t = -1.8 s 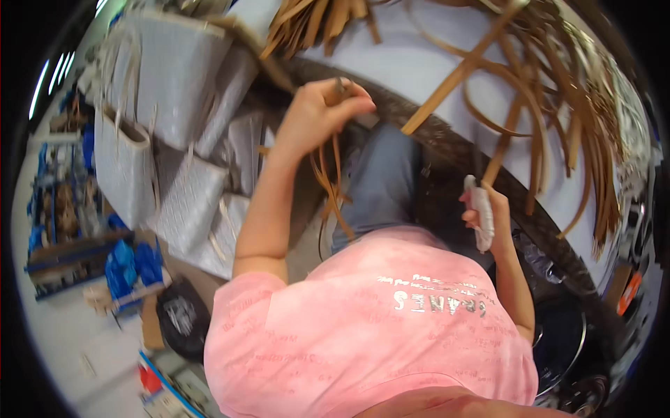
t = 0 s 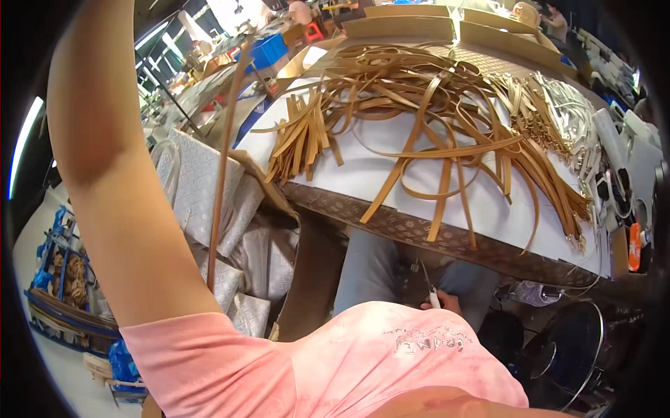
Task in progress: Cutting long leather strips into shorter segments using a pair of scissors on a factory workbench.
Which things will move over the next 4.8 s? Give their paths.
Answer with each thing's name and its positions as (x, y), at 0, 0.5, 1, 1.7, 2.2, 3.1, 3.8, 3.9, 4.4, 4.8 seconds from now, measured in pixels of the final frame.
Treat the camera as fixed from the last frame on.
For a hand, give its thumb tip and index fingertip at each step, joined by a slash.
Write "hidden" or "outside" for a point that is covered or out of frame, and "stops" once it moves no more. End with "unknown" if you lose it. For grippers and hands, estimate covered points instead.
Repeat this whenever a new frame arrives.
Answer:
white-handled scissors: (431, 291) (447, 296) (447, 237) (436, 264) (426, 258) (463, 295) (432, 234) (430, 233) (432, 232) (436, 234)
bundle of tan leather strips: hidden (335, 229) (350, 239) (369, 253) (355, 254) (413, 170) (347, 238) (348, 241) (351, 243) (356, 243)
long tan leather strip: hidden (395, 178) (408, 249) (395, 225) (375, 227) hidden hidden hidden hidden hidden
long tan leather strip: hidden (447, 133) (475, 159) (461, 169) (450, 174) (431, 172) (347, 210) (349, 213) (350, 219) (353, 222)
right hand: (424, 308)/(430, 297) (438, 306)/(441, 301) (417, 244)/(424, 241) (424, 278)/(428, 266) (417, 279)/(423, 272) (453, 308)/(456, 304) (429, 249)/(423, 246) (428, 248)/(421, 246) (434, 255)/(426, 247) (429, 245)/(430, 249)

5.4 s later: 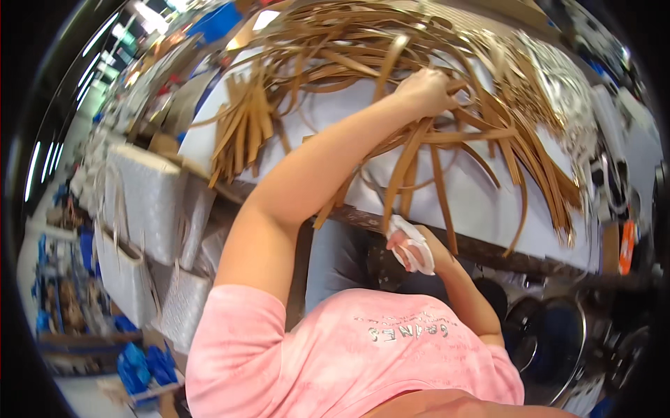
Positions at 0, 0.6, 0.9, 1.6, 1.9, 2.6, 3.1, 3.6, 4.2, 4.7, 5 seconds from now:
white-handled scissors: (400, 230) (406, 231) (409, 232) (401, 234) (408, 251) (429, 245) (399, 257) (398, 261) (391, 269) (422, 270) (402, 267)
bundle of tan leather strips: (403, 162) (236, 116) (243, 124) (255, 122) (262, 107) hidden hidden hidden hidden hidden hidden
long tan leather strip: (386, 71) (386, 71) (386, 71) (386, 71) (386, 71) (363, 137) (337, 180) (294, 216) (191, 172) (325, 209) (301, 287)
long tan leather strip: hidden hidden hidden hidden hidden hidden hidden (389, 169) (389, 169) (414, 126) (369, 218)
left hand: (454, 102)/(439, 90) (249, 93)/(245, 91) (266, 108)/(265, 96) (265, 59)/(246, 57) (354, 67)/(348, 66) (348, 159)/(365, 162) (319, 212)/(334, 219) (338, 229)/(345, 238) (364, 67)/(347, 72) (393, 141)/(393, 144) (350, 236)/(357, 234)
right hand: (394, 236)/(391, 249) (405, 247)/(401, 253) (404, 246)/(402, 252) (400, 249)/(400, 253) (397, 268)/(399, 268) (417, 271)/(407, 251) (391, 281)/(385, 267) (392, 287)/(391, 270) (389, 280)/(393, 278) (413, 289)/(412, 279) (393, 291)/(390, 273)

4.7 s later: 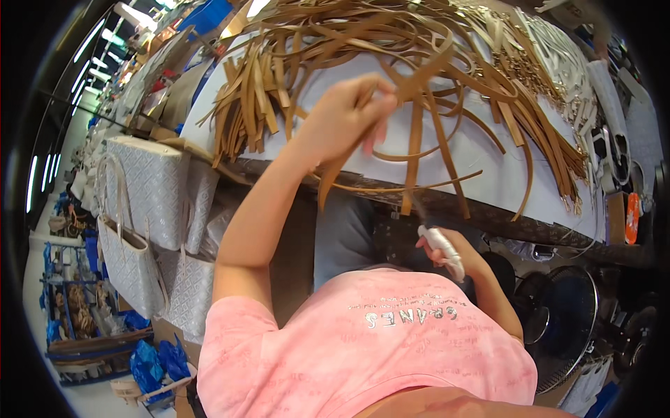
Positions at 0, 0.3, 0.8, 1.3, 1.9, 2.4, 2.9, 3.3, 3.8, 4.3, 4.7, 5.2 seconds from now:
white-handled scissors: (431, 236) (411, 233) (417, 243) (419, 239) (424, 204) (396, 233) (412, 164) (399, 213) (403, 209) (408, 188) (410, 181) (395, 215)
long tan leather strip: (330, 172) (315, 252) (312, 260) (314, 251) hidden hidden hidden hidden hidden hidden hidden hidden
long tan leather strip: (414, 84) (376, 176) (389, 175) (390, 169) (301, 240) (293, 206) (342, 170) (322, 198) (310, 213) (297, 213) (290, 223) (324, 236)
long tan leather strip: hidden hidden hidden hidden (358, 119) (358, 119) (358, 119) (358, 119) (358, 119) (358, 119) (352, 102) (290, 94)
left hand: (394, 103)/(394, 106) (357, 199)/(364, 197) (366, 210)/(367, 210) (369, 205)/(371, 206) (279, 248)/(283, 251) (311, 207)/(322, 203) (364, 150)/(370, 143) (346, 176)/(354, 181) (341, 181)/(347, 190) (309, 146)/(306, 152) (259, 166)/(255, 176) (309, 181)/(314, 181)
right hand: (423, 256)/(421, 246) (404, 257)/(399, 240) (408, 268)/(410, 253) (407, 263)/(411, 253) (418, 217)/(415, 220) (382, 237)/(384, 221) (377, 183)/(382, 167) (392, 232)/(390, 219) (402, 227)/(398, 223) (402, 203)/(406, 209) (402, 186)/(399, 198) (389, 232)/(384, 218)

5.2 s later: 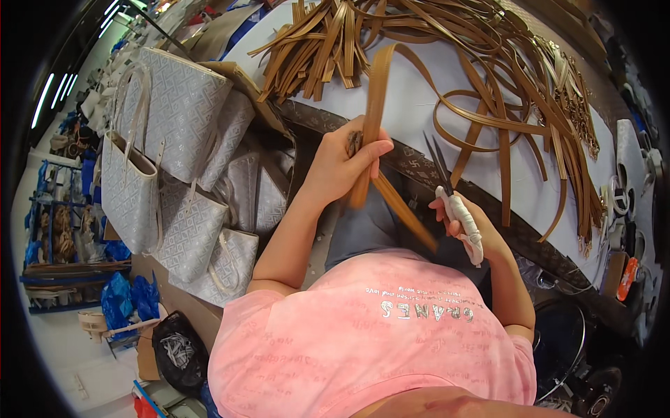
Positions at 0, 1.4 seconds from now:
long tan leather strip: (398, 204) (350, 211)
long tan leather strip: (403, 50) (432, 84)
left hand: (389, 143)/(388, 144) (395, 169)/(386, 167)
right hand: (447, 218)/(436, 203) (443, 229)/(441, 223)

